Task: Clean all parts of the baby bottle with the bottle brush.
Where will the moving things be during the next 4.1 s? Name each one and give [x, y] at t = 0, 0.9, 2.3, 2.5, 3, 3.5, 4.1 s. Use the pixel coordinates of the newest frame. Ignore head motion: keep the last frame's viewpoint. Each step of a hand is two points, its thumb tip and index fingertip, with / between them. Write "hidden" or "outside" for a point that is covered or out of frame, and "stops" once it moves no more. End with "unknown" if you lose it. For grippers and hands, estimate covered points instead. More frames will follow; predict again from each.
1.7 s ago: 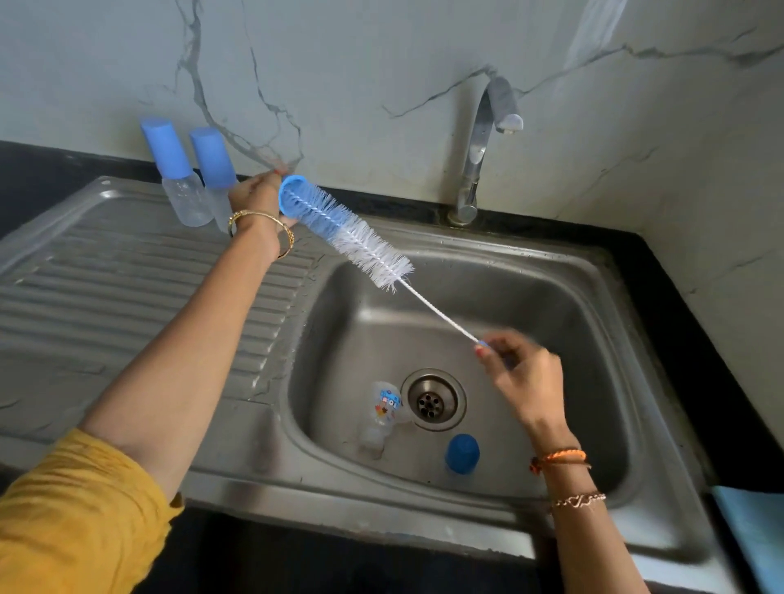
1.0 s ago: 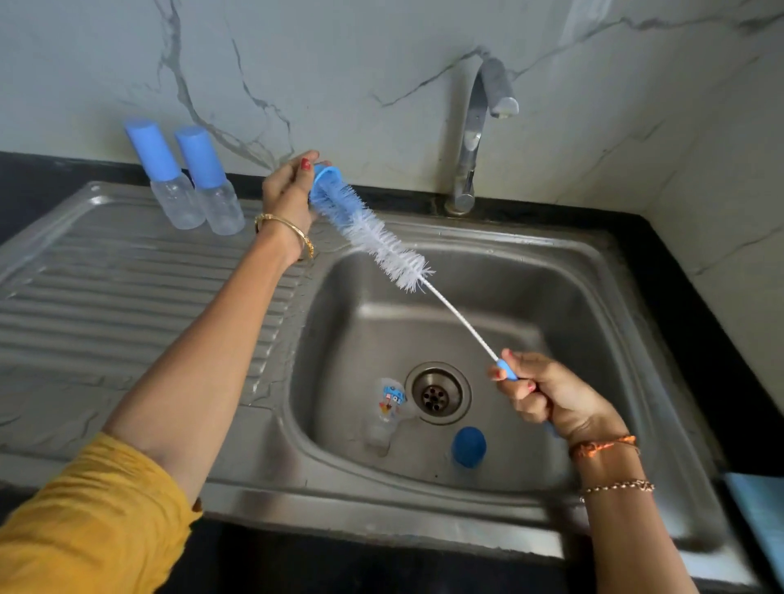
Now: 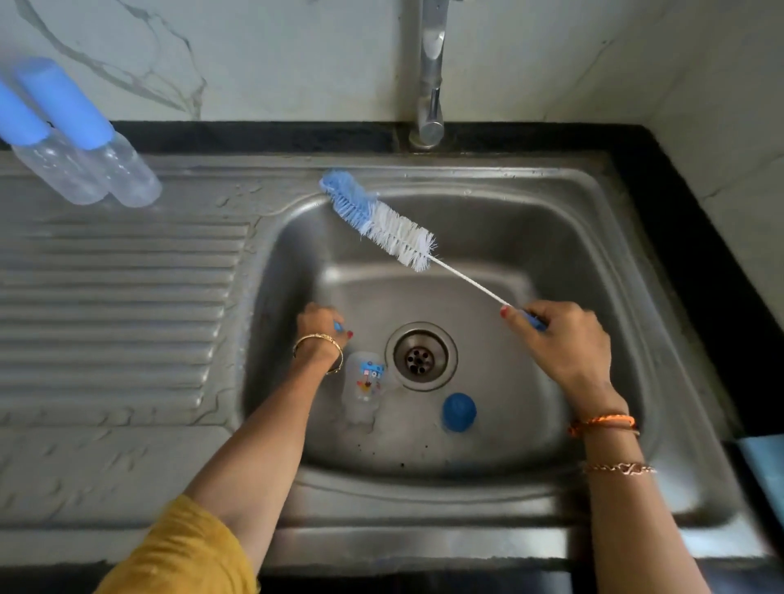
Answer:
blue and white bottle brush: [414, 246] [409, 251] [395, 235] [390, 239] [382, 243] [356, 234] [330, 265]
blue bottle collar ring: [338, 327] [324, 358] stops
clear bottle nipple: hidden hidden [212, 157] [221, 156] [223, 150] [203, 114] [133, 136]
left hand: [349, 331]/[341, 322] [394, 373]/[397, 352] [191, 152]/[192, 144] [206, 145]/[212, 135] [204, 128]/[204, 132] [202, 107]/[191, 79] [122, 98]/[137, 81]
right hand: [505, 303]/[514, 327] [504, 299]/[517, 321] [516, 301]/[518, 310] [516, 304]/[516, 311] [494, 304]/[509, 321] [475, 303]/[496, 335] [437, 340]/[461, 386]

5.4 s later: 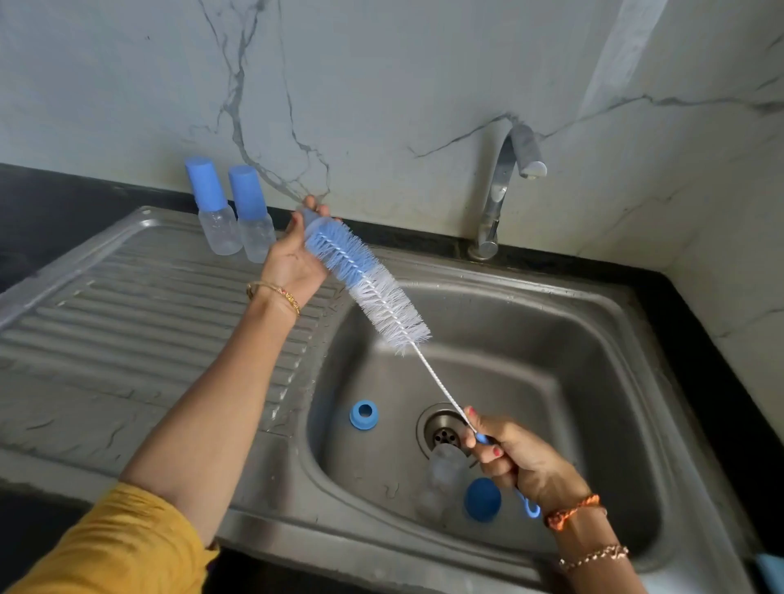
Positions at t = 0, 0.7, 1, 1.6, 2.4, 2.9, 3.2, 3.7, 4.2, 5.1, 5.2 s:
blue and white bottle brush: [404, 329] [441, 302] [413, 315] [434, 317] [425, 339] [517, 298] [483, 331] [470, 338] [482, 339] [523, 301] [510, 304]
clear bottle nipple: [307, 217] [335, 232] [321, 188] [329, 251] [327, 241] [329, 281] [412, 373] hidden hidden hidden hidden
blue bottle cap: [483, 500] [483, 500] [483, 500] [483, 500] [483, 500] [483, 500] [483, 500] [483, 500] [483, 500] [485, 376] [448, 335]
left hand: [320, 206]/[323, 198] [331, 212]/[341, 218] [324, 163]/[333, 170] [333, 225]/[342, 238] [309, 228]/[319, 213] [314, 261]/[317, 263] [415, 357]/[414, 354] [414, 445]/[404, 441] [420, 441]/[428, 415] [490, 374]/[484, 364] [448, 324]/[444, 323]
right hand: [461, 404]/[471, 445] [514, 371]/[511, 403] [458, 399]/[483, 428] [513, 375]/[511, 391] [479, 405]/[508, 440] [568, 365]/[565, 398] [552, 377]/[559, 410] [538, 376]/[543, 404] [551, 381]/[560, 411] [572, 370]/[574, 393] [562, 371]/[564, 393]

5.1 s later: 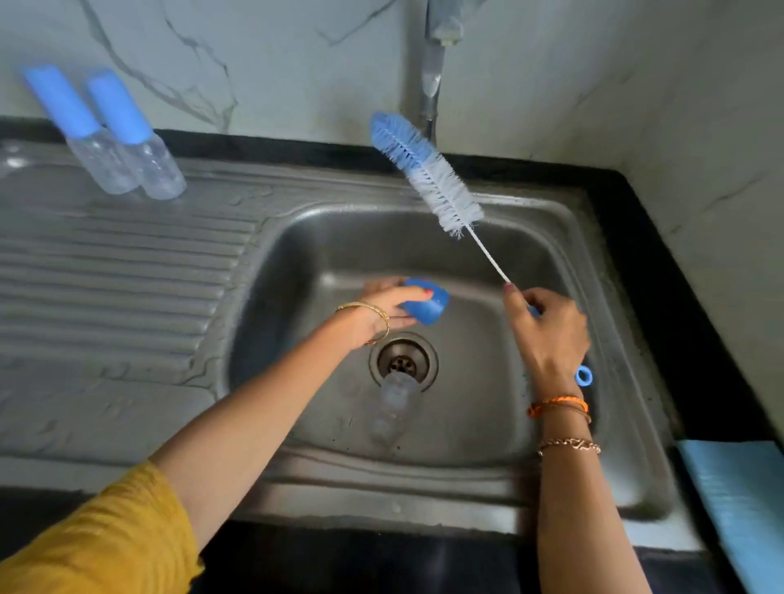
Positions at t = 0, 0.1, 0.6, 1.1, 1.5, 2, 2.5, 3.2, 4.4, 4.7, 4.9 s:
blue and white bottle brush: [459, 213] [446, 218] [388, 251] [380, 252] [402, 236] [356, 240] [351, 247] [344, 265] [356, 275] [435, 235] [417, 240]
blue bottle cap: [424, 300] [381, 260] [247, 168] [273, 149] [282, 175] [232, 160] [233, 156] [231, 200] [216, 187] [219, 170] [301, 223]
left hand: [430, 297]/[423, 288] [380, 247]/[375, 247] [236, 145]/[243, 157] [266, 140]/[281, 141] [275, 151]/[274, 161] [221, 146]/[221, 128] [224, 122]/[218, 122] [219, 163]/[229, 180] [210, 152]/[209, 162] [211, 141]/[208, 151] [317, 198]/[302, 202]
right hand: [512, 283]/[515, 307] [502, 286]/[505, 308] [464, 293]/[477, 311] [440, 323]/[460, 344] [500, 282]/[517, 290] [440, 309]/[459, 323] [432, 316]/[441, 336] [431, 315]/[443, 331] [443, 322]/[462, 351] [496, 299]/[500, 335] [481, 298]/[483, 334]

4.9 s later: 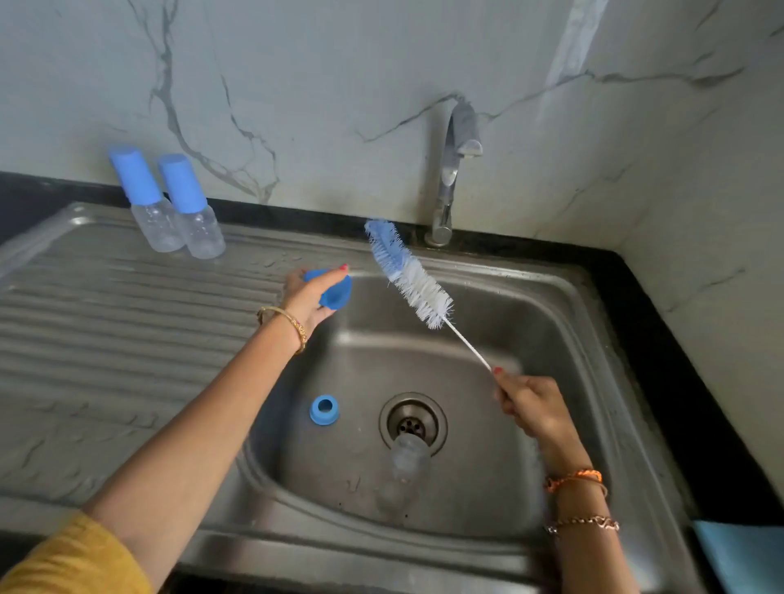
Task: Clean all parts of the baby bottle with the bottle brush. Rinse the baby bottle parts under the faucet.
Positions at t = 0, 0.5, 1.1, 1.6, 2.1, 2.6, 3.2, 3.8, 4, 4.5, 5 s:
blue and white bottle brush: [434, 307] [426, 323] [431, 327] [451, 331] [560, 323] [598, 304] [615, 297] stops
blue bottle cap: [331, 289] [382, 389] [386, 406] [417, 423] stops
clear baby bottle with cartoon print: [403, 470] [403, 470] [403, 470] [403, 470] [403, 470] [403, 470] [403, 470] [403, 470] [403, 470] [414, 458] [418, 347]
left hand: [346, 267]/[331, 269] [396, 380]/[380, 383] [405, 408]/[386, 370] [403, 384]/[386, 373] [407, 401]/[399, 388] [428, 387]/[423, 377] [418, 408]/[416, 393] [417, 420]/[403, 406] [410, 434]/[394, 427] [405, 431]/[420, 428] [446, 370]/[420, 326]
right hand: [492, 365]/[495, 401] [493, 367]/[493, 399] [492, 368]/[495, 394] [518, 370]/[532, 391] [611, 428]/[596, 433] [645, 380]/[631, 377] [666, 379]/[660, 379] [486, 387]/[477, 372] [417, 443]/[423, 419] [430, 441]/[429, 449] [437, 333]/[432, 346]

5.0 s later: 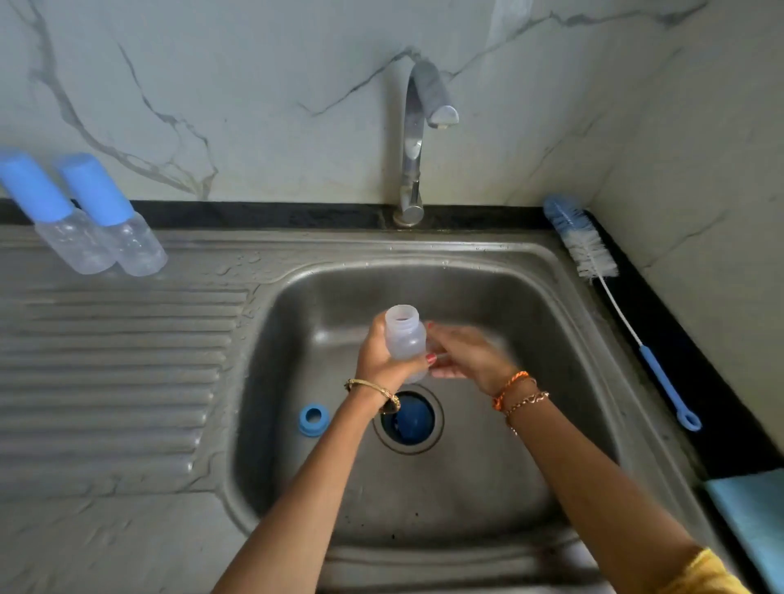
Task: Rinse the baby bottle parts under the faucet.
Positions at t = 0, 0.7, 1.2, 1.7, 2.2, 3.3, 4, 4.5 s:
clear baby bottle with cartoon print: [407, 342] [401, 271] [400, 275] [420, 297] [416, 270] [420, 256] [427, 253] [406, 257]
left hand: [440, 361]/[405, 318] [423, 292]/[395, 252] [421, 297]/[393, 258] [435, 312]/[411, 280] [406, 267]/[430, 283] [393, 247]/[409, 260] [378, 275]/[406, 287] [368, 263]/[403, 272]
right hand: [423, 322]/[419, 336] [397, 203]/[413, 205] [393, 209]/[417, 197] [411, 265]/[407, 262] [394, 253]/[397, 241] [408, 225]/[413, 226] [413, 220]/[434, 224] [411, 219]/[417, 228]

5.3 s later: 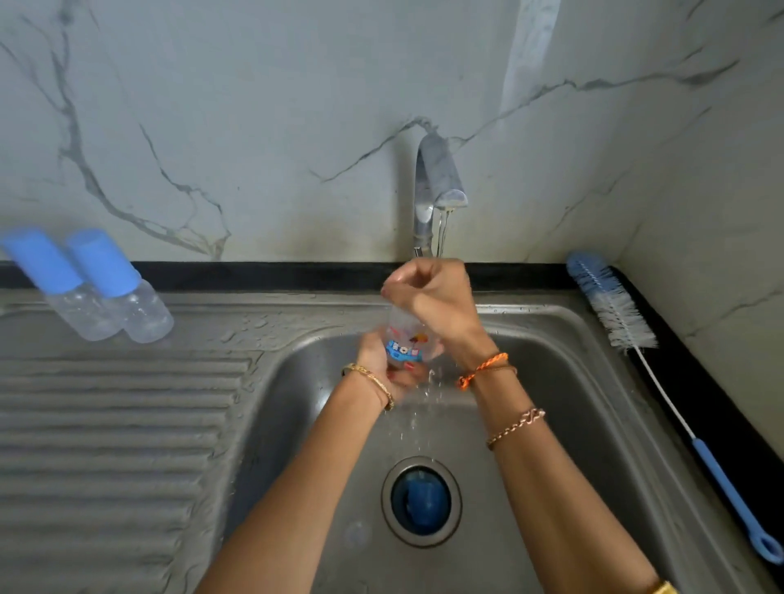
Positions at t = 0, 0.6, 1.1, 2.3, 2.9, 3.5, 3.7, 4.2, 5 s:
clear baby bottle with cartoon print: [408, 334] [435, 318] [439, 311] [426, 335] [420, 348] [438, 323] [412, 334] [433, 317] [430, 305]
left hand: [395, 331]/[417, 342] [403, 300]/[409, 295] [394, 354]/[406, 356] [383, 347]/[394, 349] [381, 341]/[410, 349] [427, 286]/[416, 295] [385, 330]/[416, 341] [405, 307]/[434, 328] [402, 326]/[418, 336]
right hand: [385, 288]/[385, 287] [440, 293]/[443, 294] [425, 295]/[446, 273] [412, 304]/[429, 296] [407, 319]/[423, 308] [450, 310]/[428, 314] [413, 289]/[418, 287] [435, 282]/[450, 266] [409, 291]/[424, 260]

